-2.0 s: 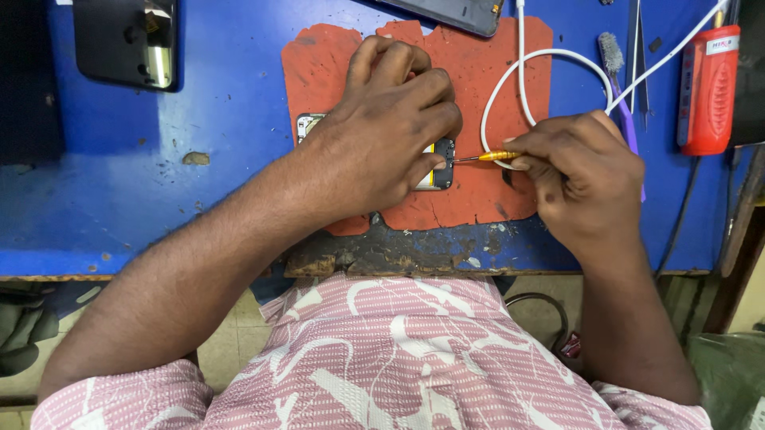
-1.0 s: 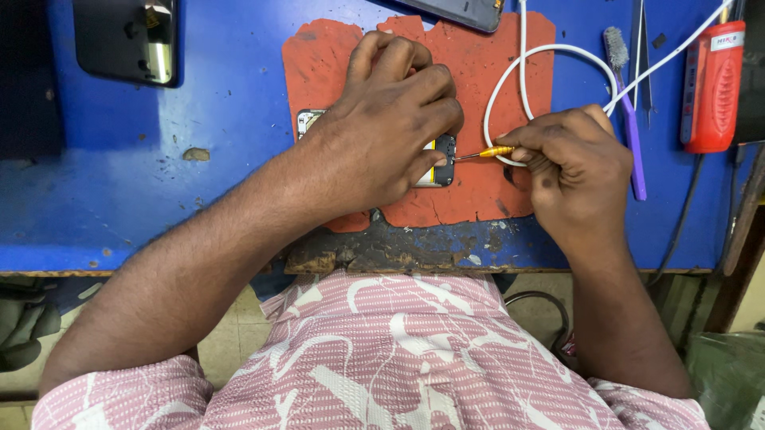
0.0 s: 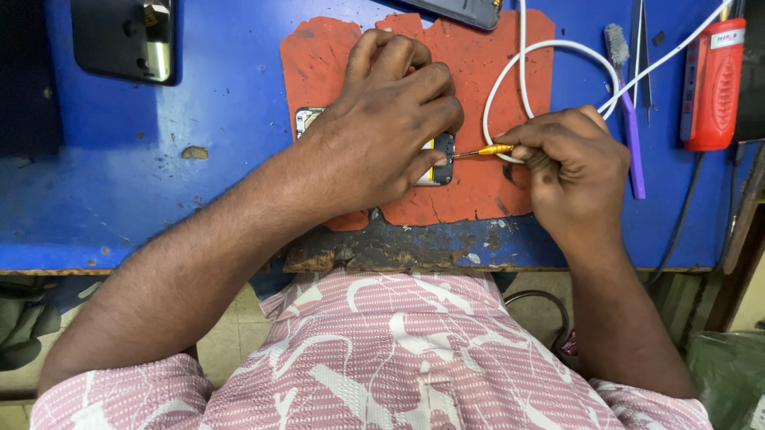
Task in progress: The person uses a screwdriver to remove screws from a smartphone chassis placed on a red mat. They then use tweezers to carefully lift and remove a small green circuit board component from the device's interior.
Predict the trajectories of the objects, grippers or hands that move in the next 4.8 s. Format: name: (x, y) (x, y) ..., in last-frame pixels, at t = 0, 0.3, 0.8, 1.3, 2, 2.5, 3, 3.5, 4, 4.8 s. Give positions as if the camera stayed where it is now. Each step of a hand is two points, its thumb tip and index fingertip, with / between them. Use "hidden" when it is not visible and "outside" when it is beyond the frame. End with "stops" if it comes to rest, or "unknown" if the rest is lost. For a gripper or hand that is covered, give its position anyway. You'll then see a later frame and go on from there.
left hand: (435, 156)/(444, 122) (435, 159)/(445, 123) (437, 156)/(447, 121) (434, 158)/(447, 122) (434, 159)/(446, 124) (435, 160)/(448, 123) (435, 198)/(450, 128) (435, 201)/(455, 130) (441, 195)/(469, 136) (443, 191)/(471, 129)
right hand: (510, 139)/(510, 143) (515, 140)/(509, 140) (511, 139)/(509, 142) (513, 142)/(510, 144) (519, 145)/(509, 142) (518, 147)/(509, 142) (524, 150)/(507, 144) (526, 142)/(503, 144) (513, 139)/(503, 146) (507, 138)/(500, 143)

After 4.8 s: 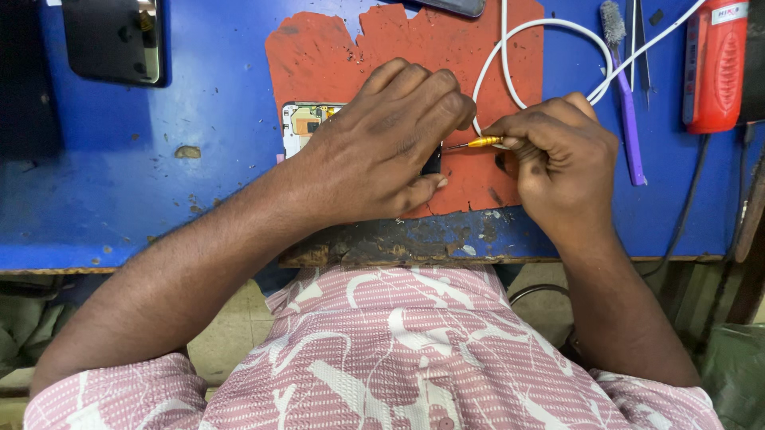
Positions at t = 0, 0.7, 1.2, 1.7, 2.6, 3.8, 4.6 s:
gold precision screwdriver: (488, 141) (549, 118) (552, 114) (562, 111) (570, 123) (559, 129) (556, 131)
black plastic speaker cover: (433, 160) (437, 120) (296, 25) (290, 16) (298, 14) stops
left hand: (438, 184)/(463, 118) (439, 167)/(449, 77) (317, 55)/(278, 30) (306, 40)/(274, 5) (426, 110)/(440, 118) (439, 131)/(443, 125) (440, 141)/(440, 137)
right hand: (504, 125)/(497, 131) (555, 104)/(554, 101) (553, 115)/(569, 101) (564, 118)/(584, 107) (581, 143)/(600, 138) (567, 141)/(590, 142) (562, 141)/(585, 140)

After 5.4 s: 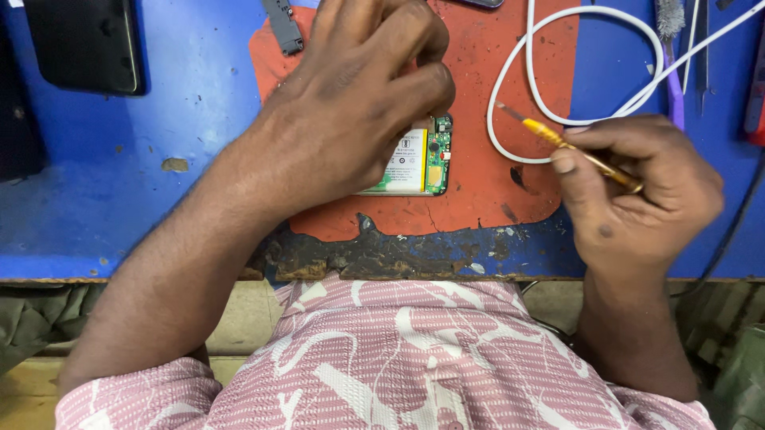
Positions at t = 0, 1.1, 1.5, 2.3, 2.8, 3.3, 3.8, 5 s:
gold precision screwdriver: (552, 136) (482, 148) (490, 146) (554, 120) (531, 113) (535, 107) stops
opened smartphone chassis: (365, 153) (365, 153) (365, 153) (366, 155) (369, 150) (370, 145) (377, 147) (381, 157)
metal tweezers: (699, 45) (699, 45) (699, 45) (699, 45) (699, 45) (699, 45) hidden (634, 159)
left hand: (414, 104)/(416, 104) (428, 137)/(431, 112) (426, 135)/(421, 116) (431, 207)/(448, 104) (435, 200)/(450, 103) (427, 205)/(454, 99) (425, 206)/(433, 113) (443, 218)/(458, 105)
right hand: (558, 146)/(583, 147) (517, 153)/(519, 143) (524, 152)/(529, 143) (568, 128)/(582, 132) (542, 126)/(556, 129) (757, 71)/(762, 53) (691, 22)/(704, 8) (564, 174)/(600, 151)

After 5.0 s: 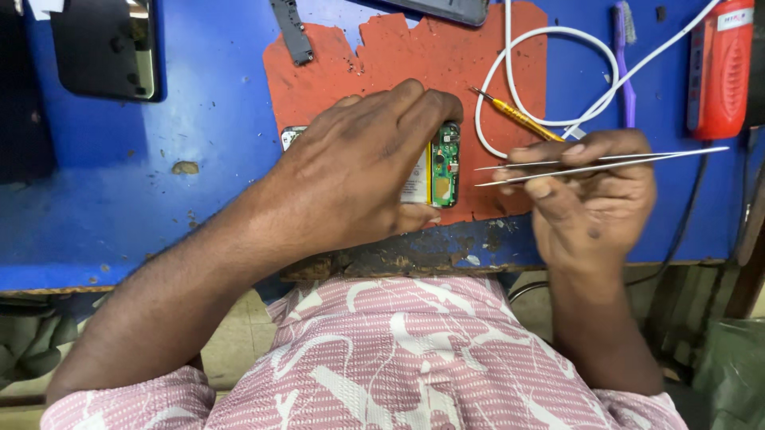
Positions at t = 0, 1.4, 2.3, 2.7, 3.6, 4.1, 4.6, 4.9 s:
opened smartphone chassis: (372, 165) (373, 165) (373, 164) (372, 161) (372, 156) (370, 158) (368, 155) (364, 150)
small green circuit board: (446, 164) (446, 164) (446, 164) (446, 164) (446, 164) (446, 164) (451, 152) (487, 147)
metal tweezers: (604, 162) (543, 141) (562, 134) (570, 139) (570, 140) (577, 155) (579, 137) (606, 128)
left hand: (431, 221)/(444, 115) (439, 220)/(449, 120) (439, 218)/(447, 111) (440, 216)/(446, 114) (442, 210)/(449, 103) (436, 205)/(444, 104) (443, 203)/(440, 99) (436, 196)/(430, 98)
right hand: (542, 177)/(572, 156) (524, 145)/(537, 134) (539, 138)/(553, 126) (532, 145)/(558, 133) (525, 140)/(553, 134) (520, 148)/(553, 146) (532, 133)/(563, 128) (573, 126)/(597, 118)

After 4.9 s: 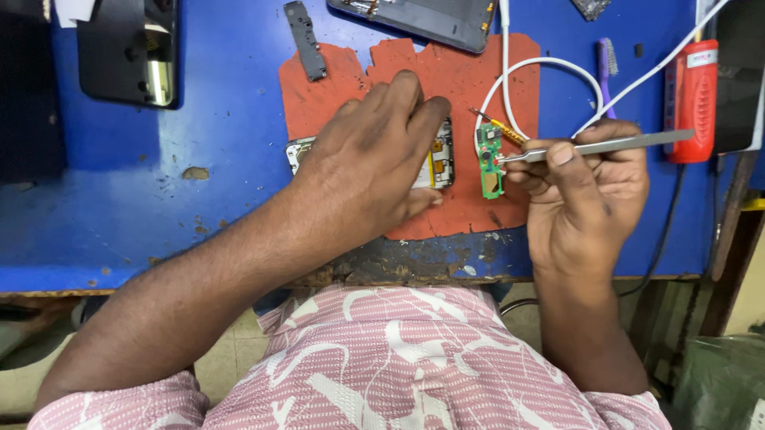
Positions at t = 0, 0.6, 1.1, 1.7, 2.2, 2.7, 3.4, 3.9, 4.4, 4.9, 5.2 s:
opened smartphone chassis: (371, 161) (362, 120) stops
small green circuit board: (490, 160) (509, 175) (476, 181) (445, 197) (434, 165) (437, 165) (432, 167) stops
metal tweezers: (594, 147) (611, 118) (657, 144) (598, 204) (547, 212) (500, 239) (493, 237) (505, 228) (506, 233) stops
left hand: (438, 206)/(436, 116) (477, 216)/(490, 114) (466, 196)/(466, 156) (434, 226)/(440, 197) (417, 200)/(418, 173) (414, 198)/(420, 169) stops
right hand: (564, 145)/(585, 140) (584, 136)/(592, 121) (623, 149)/(628, 137) (533, 195)/(564, 185) (488, 202)/(512, 188) (452, 218)/(471, 197) (452, 216)/(473, 201) (460, 210)/(479, 204) (462, 216)/(482, 210) stops

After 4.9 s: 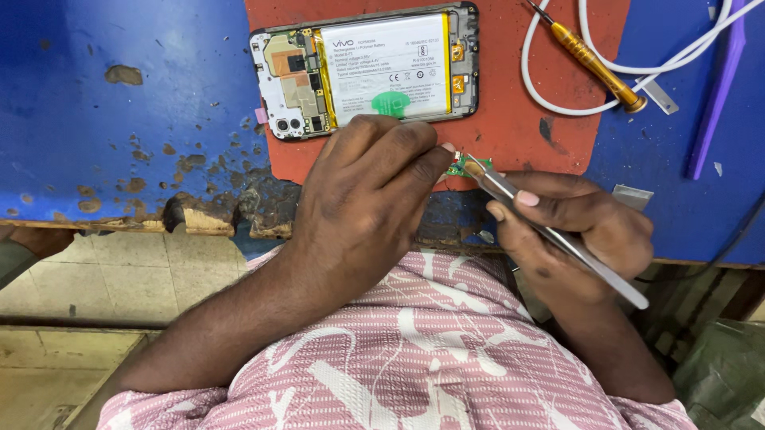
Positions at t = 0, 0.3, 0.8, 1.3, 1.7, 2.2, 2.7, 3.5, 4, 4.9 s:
metal tweezers: (555, 233) (547, 235) (545, 235) (548, 239) (552, 237) (563, 235) (584, 229) (589, 226) (665, 197) (734, 222)
left hand: (430, 180)/(445, 146) (431, 181)/(446, 147) (431, 181)/(446, 147) (433, 183)/(449, 149) (432, 186)/(449, 147) (437, 180)/(449, 136) (441, 179)/(451, 137) (442, 177)/(454, 134) (423, 178)/(436, 141) (440, 198)/(445, 162)
right hand: (496, 201)/(533, 200) (492, 201)/(525, 202) (491, 201)/(521, 200) (497, 205)/(522, 198) (498, 206)/(530, 202) (502, 202)/(548, 195) (508, 193)/(542, 184) (520, 192)/(553, 189) (610, 178)/(645, 182) (657, 189)/(664, 189)

